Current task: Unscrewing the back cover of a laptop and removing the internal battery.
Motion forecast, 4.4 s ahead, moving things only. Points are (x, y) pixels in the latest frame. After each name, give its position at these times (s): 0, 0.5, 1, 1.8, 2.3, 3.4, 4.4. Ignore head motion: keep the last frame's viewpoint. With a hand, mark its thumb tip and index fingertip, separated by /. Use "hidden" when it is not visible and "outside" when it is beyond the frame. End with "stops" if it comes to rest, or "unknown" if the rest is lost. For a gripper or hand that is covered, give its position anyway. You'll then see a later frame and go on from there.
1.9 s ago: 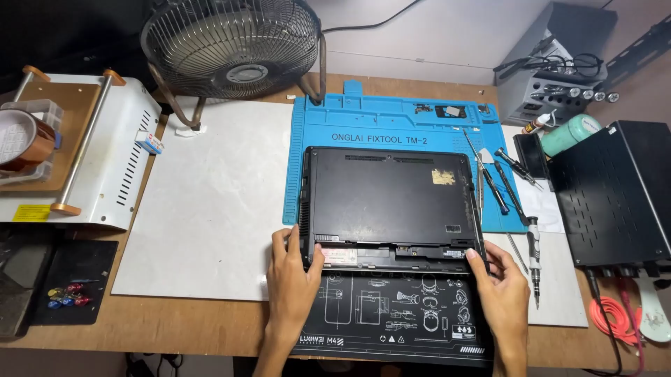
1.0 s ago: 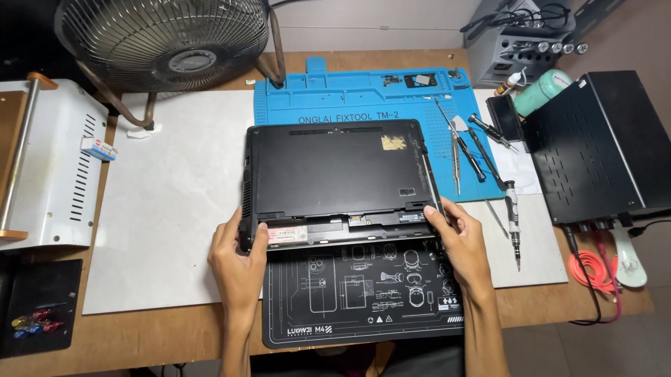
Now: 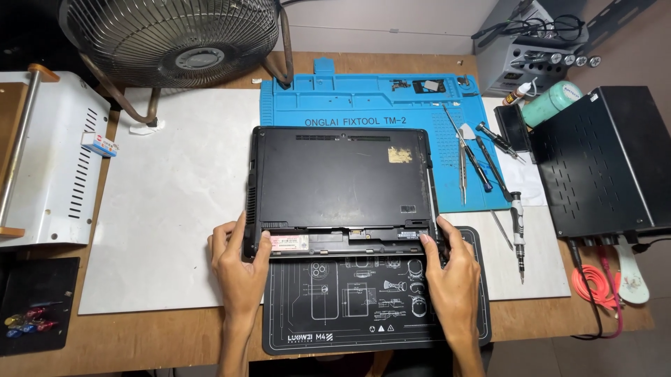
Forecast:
left hand: (265, 234)/(243, 211) (267, 236)/(246, 212) (248, 150)/(251, 140) (264, 119)/(264, 132) stops
right hand: (426, 238)/(442, 216) (422, 242)/(442, 213) (427, 235)/(442, 211) (357, 103)/(350, 97) (351, 105)/(348, 103) (332, 79)/(331, 81) (328, 104)/(333, 103)

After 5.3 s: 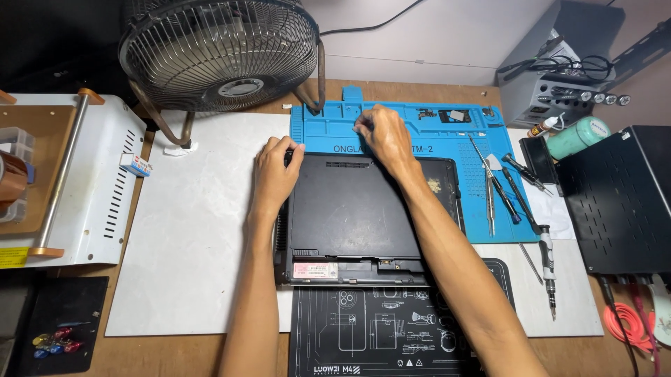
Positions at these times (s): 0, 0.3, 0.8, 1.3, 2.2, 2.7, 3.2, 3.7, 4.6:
right hand: (357, 129)/(357, 130) (360, 130)/(360, 130) (363, 108)/(365, 113) (359, 131)/(360, 132) (364, 130)/(363, 134) (368, 104)/(366, 107) (407, 126)/(406, 127) (369, 118)/(366, 118) (352, 142)/(349, 148)

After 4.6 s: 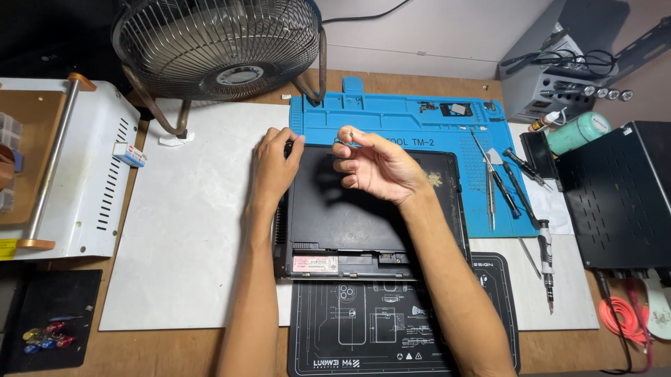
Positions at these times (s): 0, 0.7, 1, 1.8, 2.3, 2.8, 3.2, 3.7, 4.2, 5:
right hand: (352, 134)/(349, 140) (392, 101)/(392, 103) (397, 105)/(393, 107) (388, 108)/(378, 104) (386, 109)/(381, 101) (409, 147)/(403, 133) (428, 160)/(422, 145) (429, 162)/(424, 148) (430, 161)/(424, 147) (468, 153)/(463, 143)

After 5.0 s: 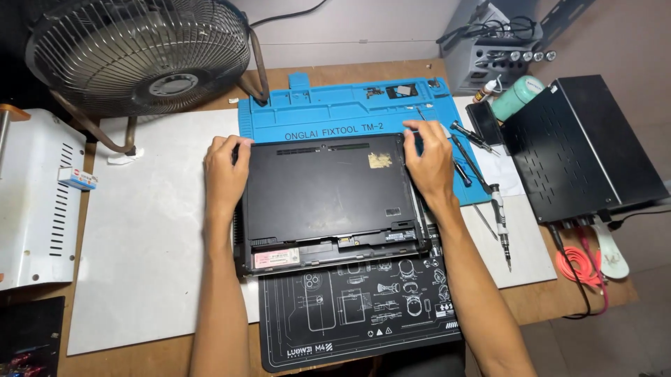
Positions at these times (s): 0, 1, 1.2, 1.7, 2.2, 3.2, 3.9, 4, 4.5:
black screwdriver with blue cap: (460, 171) (444, 153) (442, 147) (437, 121) (470, 236) (488, 279) (451, 229) (449, 224) (453, 237)
right hand: (409, 132)/(403, 123) (431, 142)/(433, 135) (434, 139)/(435, 134) (436, 123)/(431, 114) (464, 232)/(460, 217) (484, 281)/(487, 266) (445, 226)/(447, 218) (445, 221)/(446, 214) (462, 201)/(461, 196)

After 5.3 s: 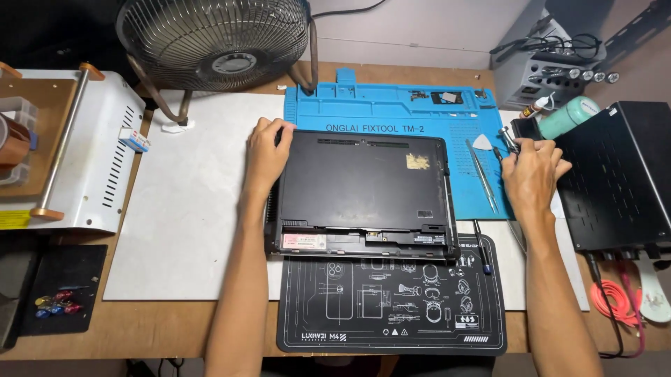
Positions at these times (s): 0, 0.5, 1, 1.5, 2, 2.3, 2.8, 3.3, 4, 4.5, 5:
black precision screwdriver with silver cap: (511, 141) (453, 151) (412, 188) (343, 236) (327, 243) (325, 256) (337, 242) (337, 238) (332, 245) (334, 241) (342, 242)
left hand: (287, 128)/(295, 130) (288, 127)/(294, 131) (288, 127)/(294, 130) (290, 127)/(294, 131) (290, 126)/(295, 131) (290, 126)/(296, 129) (289, 128)/(299, 128) (288, 128)/(298, 128) (289, 128)/(299, 127) (299, 140)/(299, 129) (330, 264)/(329, 248)
right hand: (512, 158)/(517, 144) (451, 159)/(451, 140) (405, 200)/(413, 173) (342, 250)/(355, 227) (329, 255)/(327, 245) (327, 263)/(326, 258) (330, 260)/(340, 247) (337, 258)/(338, 239) (324, 262)/(335, 246) (326, 264)/(338, 244) (340, 256)/(351, 242)

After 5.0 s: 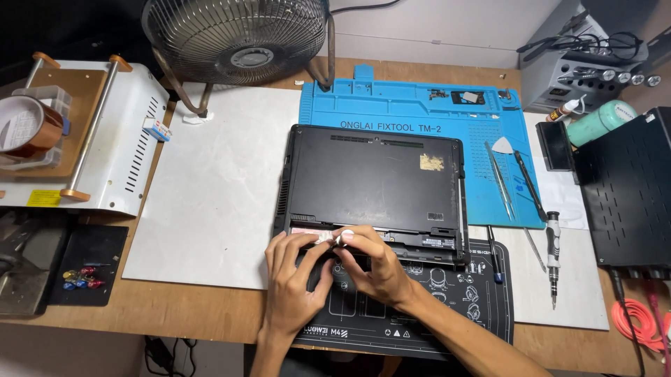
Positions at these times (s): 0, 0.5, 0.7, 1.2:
black precision screwdriver with silver cap: (341, 239) (363, 237) (375, 231) (377, 227)
left hand: (329, 260)/(329, 244) (340, 240)/(344, 235) (345, 235)/(350, 230) (348, 132)/(345, 137)
right hand: (339, 253)/(349, 240) (356, 245)/(381, 241) (367, 240)/(395, 235) (366, 232)/(389, 227)

